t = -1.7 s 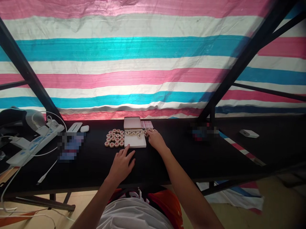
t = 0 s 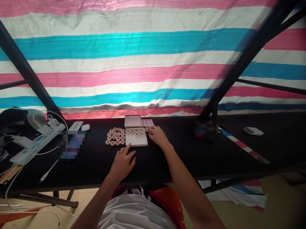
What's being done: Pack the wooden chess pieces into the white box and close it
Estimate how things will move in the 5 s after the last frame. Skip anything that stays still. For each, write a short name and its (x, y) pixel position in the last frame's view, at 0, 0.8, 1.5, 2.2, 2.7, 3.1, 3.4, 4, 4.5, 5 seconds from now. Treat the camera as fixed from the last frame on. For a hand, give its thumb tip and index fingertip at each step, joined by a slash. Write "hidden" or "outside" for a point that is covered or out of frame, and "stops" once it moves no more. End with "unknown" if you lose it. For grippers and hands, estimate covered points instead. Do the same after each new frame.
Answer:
black-marked wooden chess piece: (150, 130) (148, 129) (133, 134) stops
black-marked wooden chess piece: hidden hidden hidden (149, 130) (127, 134) stops
black-marked wooden chess piece: hidden hidden hidden hidden hidden hidden (147, 128) (142, 135) stops
right hand: (151, 133)/(148, 133) (147, 132)/(146, 131) (149, 131)/(143, 129) (149, 132)/(148, 133) (128, 137)/(127, 139) (149, 128)/(145, 126) (148, 130)/(146, 129) (142, 138)/(141, 139) (151, 129)/(150, 127) (150, 129)/(150, 127)

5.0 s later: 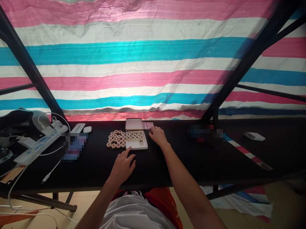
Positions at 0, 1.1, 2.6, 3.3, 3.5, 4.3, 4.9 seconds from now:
black-marked wooden chess piece: (151, 130) (138, 140) hidden (138, 141) stops
black-marked wooden chess piece: hidden hidden (155, 136) (155, 135) (154, 134) (128, 141) (129, 142)
right hand: (150, 132)/(150, 131) (138, 142)/(136, 138) (133, 144)/(132, 144) (154, 136)/(154, 133) (153, 133)/(152, 131) (128, 144)/(127, 144) (159, 134)/(163, 134)

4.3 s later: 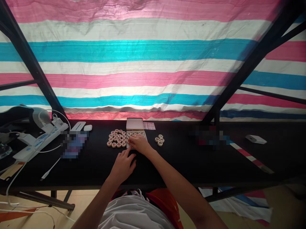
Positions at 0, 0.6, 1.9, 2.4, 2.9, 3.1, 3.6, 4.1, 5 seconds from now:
black-marked wooden chess piece: (161, 136) (161, 137) (142, 144) (142, 144) hidden hidden hidden (145, 144) (145, 144)
black-marked wooden chess piece: (160, 144) (160, 144) (160, 144) (160, 144) (160, 144) (160, 144) (160, 144) (159, 144) (141, 144)
left hand: (134, 160)/(136, 156) (134, 160)/(137, 156) (135, 149)/(134, 145) (135, 150)/(134, 144) (135, 150)/(133, 143) (135, 151)/(134, 144) (135, 151)/(134, 143) (135, 160)/(138, 152) (134, 159)/(136, 154)
right hand: (129, 143)/(128, 143) (160, 134)/(164, 134) (141, 146)/(139, 144) (139, 148)/(139, 144) (138, 150)/(133, 142) (138, 150)/(134, 143) (137, 150)/(134, 142) (161, 149)/(159, 145) (142, 146)/(141, 145)

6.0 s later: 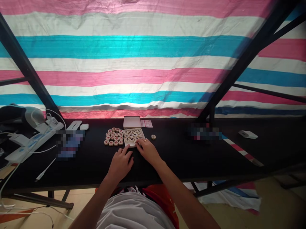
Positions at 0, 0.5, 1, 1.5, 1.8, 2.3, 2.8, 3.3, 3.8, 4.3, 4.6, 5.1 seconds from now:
black-marked wooden chess piece: (153, 137) (153, 137) (153, 137) (153, 137) (153, 137) (154, 140) (129, 143) (127, 145) stops
red-marked wooden chess piece: (106, 142) (106, 142) (106, 142) (106, 142) (106, 142) (106, 142) (106, 142) (106, 142) (106, 143) (106, 146) (107, 146) (112, 147)
left hand: (131, 157)/(132, 153) (131, 157)/(133, 153) (131, 158)/(133, 154) (133, 154)/(135, 145) (136, 153)/(138, 145) (130, 158)/(132, 152) (129, 157)/(131, 155) (106, 147)/(107, 141) (106, 149)/(107, 142) (105, 149)/(106, 149) (107, 148)/(107, 146) (113, 150)/(113, 150)
right hand: (137, 144)/(135, 144) (137, 147)/(133, 143) (135, 150)/(130, 145) (145, 146)/(141, 144) (148, 144)/(143, 139) (155, 143)/(154, 140) (129, 144)/(128, 145) (139, 148)/(135, 143) (130, 153)/(125, 146) (143, 145)/(141, 141) (143, 147)/(140, 144) (142, 148)/(141, 148)

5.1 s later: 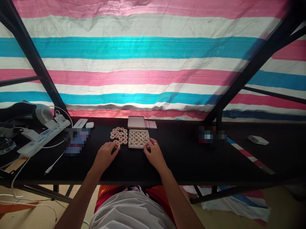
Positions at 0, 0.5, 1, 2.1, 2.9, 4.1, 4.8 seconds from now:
red-marked wooden chess piece: (117, 146) (133, 133) stops
red-marked wooden chess piece: (112, 134) hidden hidden (113, 134) (111, 131) (111, 131) (131, 136)
left hand: (119, 149)/(118, 149) (135, 134)/(133, 134) (134, 132)/(133, 133) (115, 135)/(114, 133) (113, 132)/(111, 133) (113, 133)/(111, 131) (133, 138)/(134, 137)
right hand: (147, 148)/(145, 148) (146, 148)/(145, 149) (146, 149)/(145, 149) (153, 130)/(152, 132) (161, 126)/(158, 125) unknown

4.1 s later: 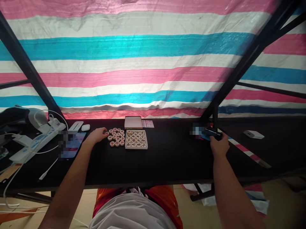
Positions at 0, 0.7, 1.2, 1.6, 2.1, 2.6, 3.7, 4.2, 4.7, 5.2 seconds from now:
red-marked wooden chess piece: (107, 133) (127, 136) stops
red-marked wooden chess piece: (110, 138) hidden hidden (110, 138) (112, 133) (122, 137) (128, 141) stops
left hand: (109, 134)/(107, 133) (128, 139)/(130, 137) (129, 137)/(129, 136) (111, 137)/(112, 136) (115, 133)/(114, 133) (125, 136)/(125, 137) (131, 146)/(130, 146) (133, 143)/(135, 140) (133, 142)/(135, 141) (111, 132)/(115, 129)

